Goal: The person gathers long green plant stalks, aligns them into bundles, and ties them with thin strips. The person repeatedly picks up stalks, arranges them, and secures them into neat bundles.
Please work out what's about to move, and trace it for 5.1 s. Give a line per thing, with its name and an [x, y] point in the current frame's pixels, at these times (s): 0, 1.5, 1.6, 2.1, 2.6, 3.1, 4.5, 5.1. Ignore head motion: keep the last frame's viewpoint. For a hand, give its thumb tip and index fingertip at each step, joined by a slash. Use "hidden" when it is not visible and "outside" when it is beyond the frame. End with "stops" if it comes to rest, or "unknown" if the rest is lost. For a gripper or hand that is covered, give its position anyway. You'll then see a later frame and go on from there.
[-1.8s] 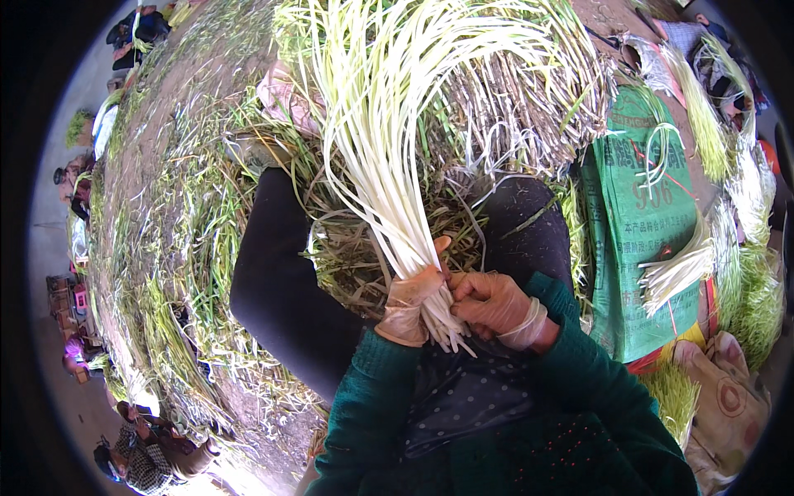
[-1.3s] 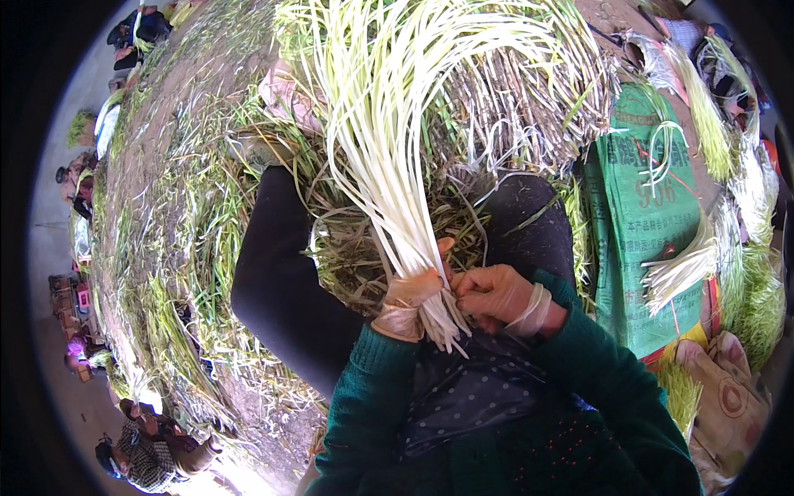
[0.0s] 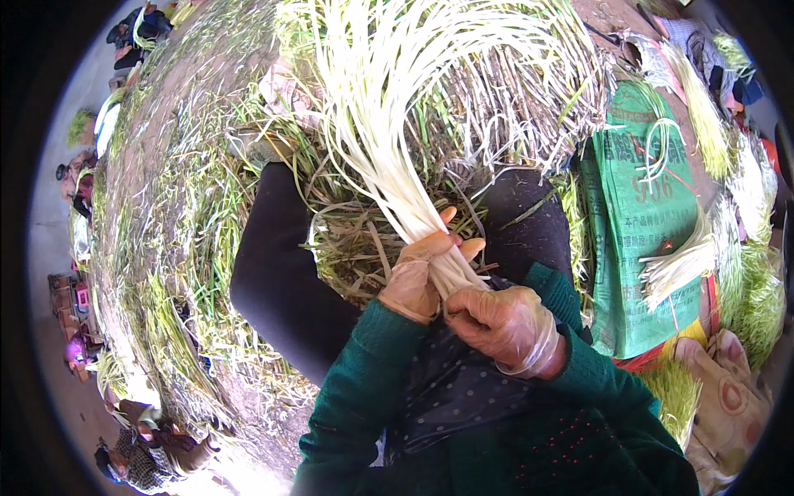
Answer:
large bundle of peeled pale stalks: [391, 174] [379, 174] [379, 174] [396, 181] [443, 121] hidden hidden hidden
left hand: [445, 236]/[449, 214] [422, 242]/[435, 223] [422, 244]/[436, 224] [445, 292]/[456, 288] [464, 331]/[475, 298] [466, 299]/[481, 289] [455, 276]/[480, 267] [413, 266]/[442, 255]
right hand: [453, 321]/[460, 313] [502, 255]/[499, 253] [499, 257]/[495, 254] [429, 276]/[419, 272] [462, 283]/[449, 269] unknown

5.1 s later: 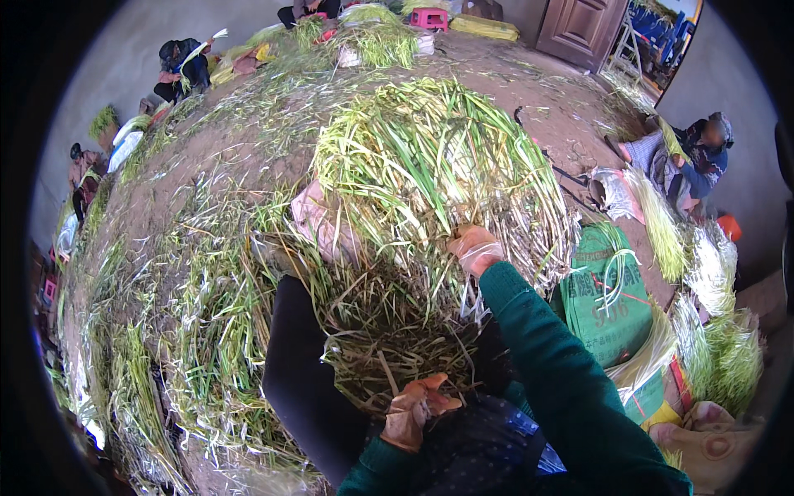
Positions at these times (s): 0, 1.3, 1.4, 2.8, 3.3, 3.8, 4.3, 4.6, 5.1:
small bunch of pale stalks: hidden [385, 339] [373, 334] [426, 281] [512, 262] [318, 323] [249, 340] [296, 378] [349, 354]
leafy green stalk: hidden hidden hidden hidden hidden hidden hidden [394, 327] [384, 349]
left hand: [420, 386]/[439, 379] [375, 342]/[386, 337] [336, 338]/[351, 336] [398, 352]/[410, 341] [357, 390]/[378, 398] [315, 313]/[339, 300] [225, 317]/[253, 287] [278, 354]/[304, 344] [379, 355]/[391, 352]
right hand: [451, 244]/[455, 239] [424, 347]/[415, 344] [459, 363]/[451, 364] [419, 296]/[408, 286] [543, 217]/[531, 215] [395, 383]/[386, 389] [440, 328]/[449, 321] [408, 360]/[414, 356] [391, 388]/[385, 376]

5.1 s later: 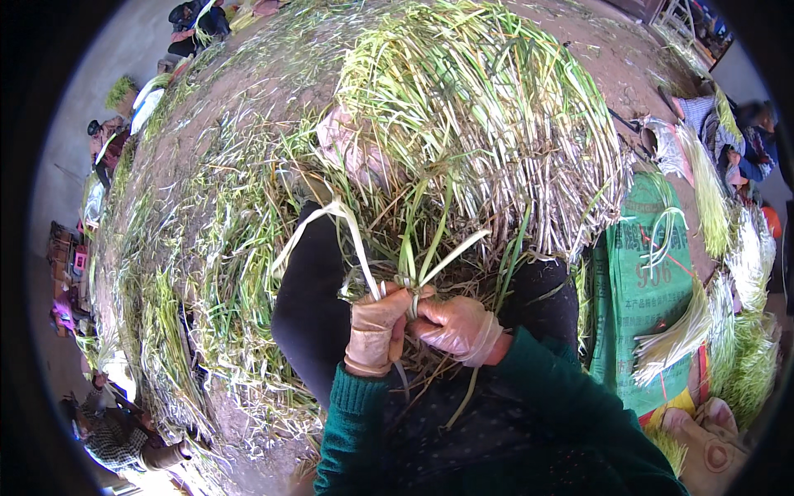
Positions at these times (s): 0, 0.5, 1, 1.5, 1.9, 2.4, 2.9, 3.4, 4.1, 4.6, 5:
small bunch of pale stalks: [372, 288] [299, 310] [339, 302] [324, 288] [354, 274] [370, 251] [374, 244] [368, 246] [360, 268] [365, 261] [378, 260]
leafy green stalk: [413, 283] [369, 283] hidden hidden hidden hidden hidden hidden hidden hidden hidden
large handful of unpeeled green stalks: hidden hidden hidden hidden hidden [500, 108] [477, 108] [468, 118] [578, 27] [547, 77] [585, 83]
left hand: [406, 291]/[420, 288] [319, 295]/[336, 280] [338, 296]/[371, 269] [313, 280]/[351, 248] [353, 269]/[388, 253] [384, 262]/[416, 262] [395, 264]/[428, 267] [395, 271]/[422, 277] [394, 266]/[427, 264] [385, 269]/[414, 263] [395, 264]/[426, 263]
right hand: [417, 328]/[412, 314] [408, 331]/[416, 329] [478, 210]/[486, 177] [498, 221]/[491, 211] [550, 125]/[562, 112] [551, 67]/[577, 52] [460, 54]/[478, 44] [442, 58]/[468, 36] unknown

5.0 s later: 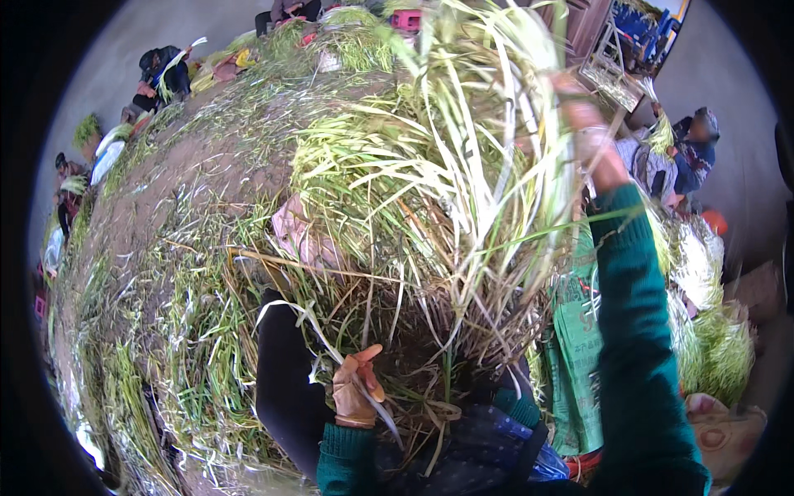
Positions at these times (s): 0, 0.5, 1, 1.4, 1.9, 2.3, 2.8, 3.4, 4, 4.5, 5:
small bunch of pale stalks: [333, 353] [323, 357] [326, 360] [331, 367] [309, 395] [284, 412] [232, 442] [310, 378] [360, 354] [286, 359] [244, 376]
large handful of unpeeled green stalks: [502, 174] [473, 200] [474, 224] [474, 224] [474, 224] hidden hidden hidden hidden hidden hidden
long pale green stalk: hidden hidden hidden hidden hidden hidden [390, 266] [371, 299] [364, 314] [314, 367] [312, 381]
left hand: [349, 356]/[376, 351] [338, 359]/[364, 355] [342, 360]/[359, 348] [344, 370]/[364, 361] [307, 385]/[337, 377] [281, 400]/[299, 379] [215, 432]/[206, 413] [336, 369]/[346, 351] [380, 353]/[382, 348] [305, 359]/[324, 352] [239, 356]/[257, 343]
right hand: [532, 97]/[526, 91] [556, 90]/[544, 94] [568, 153]/[573, 142] [477, 307]/[476, 304] [419, 335]/[421, 333] [408, 378]/[414, 371] [436, 340]/[443, 332] [420, 370]/[431, 368] [392, 344]/[384, 340] [422, 380]/[409, 365] [496, 399]/[497, 403]

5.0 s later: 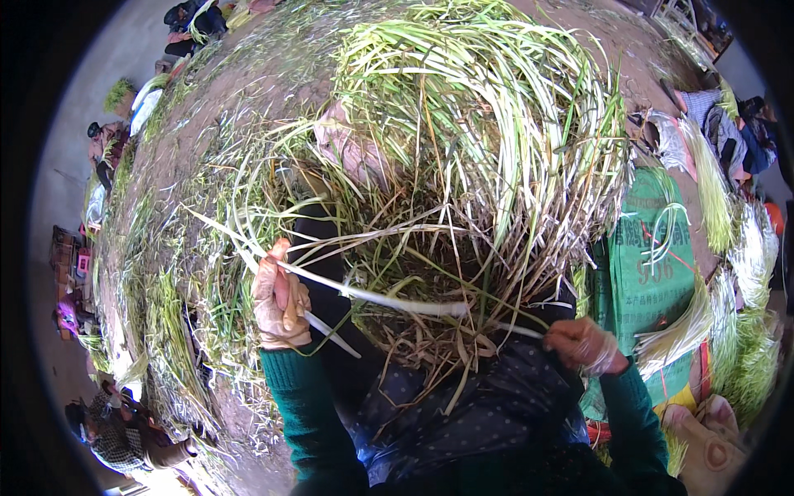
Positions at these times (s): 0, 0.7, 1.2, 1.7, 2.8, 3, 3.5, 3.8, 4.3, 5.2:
small bunch of pale stalks: [270, 279] [308, 287] [258, 333] [279, 337] [281, 268] [289, 272] [264, 277] [291, 270] [290, 287] [247, 298]
long pale green stalk: [341, 288] [373, 304] hidden hidden hidden hidden hidden hidden hidden hidden
long pale green stalk: [372, 234] [372, 234] [372, 234] [385, 152] [353, 309] [352, 300] [345, 291] [349, 268] [359, 291] [293, 302]
left hand: [266, 257]/[289, 244] [294, 270]/[313, 257] [223, 314]/[238, 276] [255, 311]/[277, 290] [299, 249]/[318, 246] [307, 257]/[326, 249] [265, 247]/[279, 237] [297, 245]/[317, 230] [287, 260]/[303, 251] [201, 263]/[214, 243]
right hand: [545, 341]/[545, 346] [471, 333]/[468, 342] [455, 263]/[458, 248] [449, 174]/[453, 180] [444, 301]/[450, 298] [340, 285]/[345, 282] [505, 369]/[507, 367] [380, 317]/[374, 260] [485, 334]/[491, 331] [482, 338]/[479, 323]

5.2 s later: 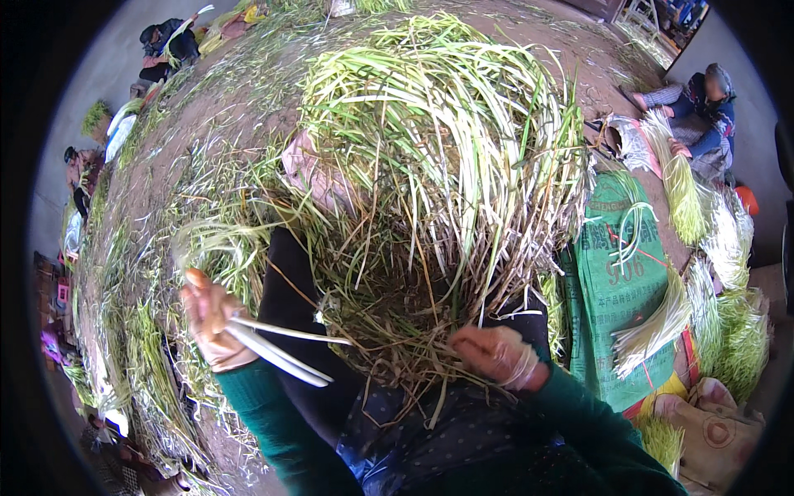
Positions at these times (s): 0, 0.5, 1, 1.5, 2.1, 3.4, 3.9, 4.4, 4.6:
small bunch of pale stalks: [230, 325] [298, 309] [379, 269] [377, 267] [284, 283] [200, 333] [326, 273] [409, 208] [366, 217]
long green stalk: hidden hidden hidden hidden hidden hidden hidden [423, 181] [399, 183]
left hand: [184, 291]/[196, 271] [305, 299]/[336, 289] [411, 286]/[426, 285] [396, 267]/[425, 270] [302, 276]/[314, 279] [181, 319]/[187, 297] [351, 259]/[370, 251] [432, 206]/[428, 207] [399, 211]/[399, 213]
right hand: [457, 350]/[453, 336] [468, 236]/[473, 246] [417, 265]/[416, 273] [441, 278]/[438, 272] [457, 377]/[456, 367] [453, 257]/[454, 244] [426, 316]/[426, 306] [479, 365]/[471, 338] [505, 327]/[501, 299]

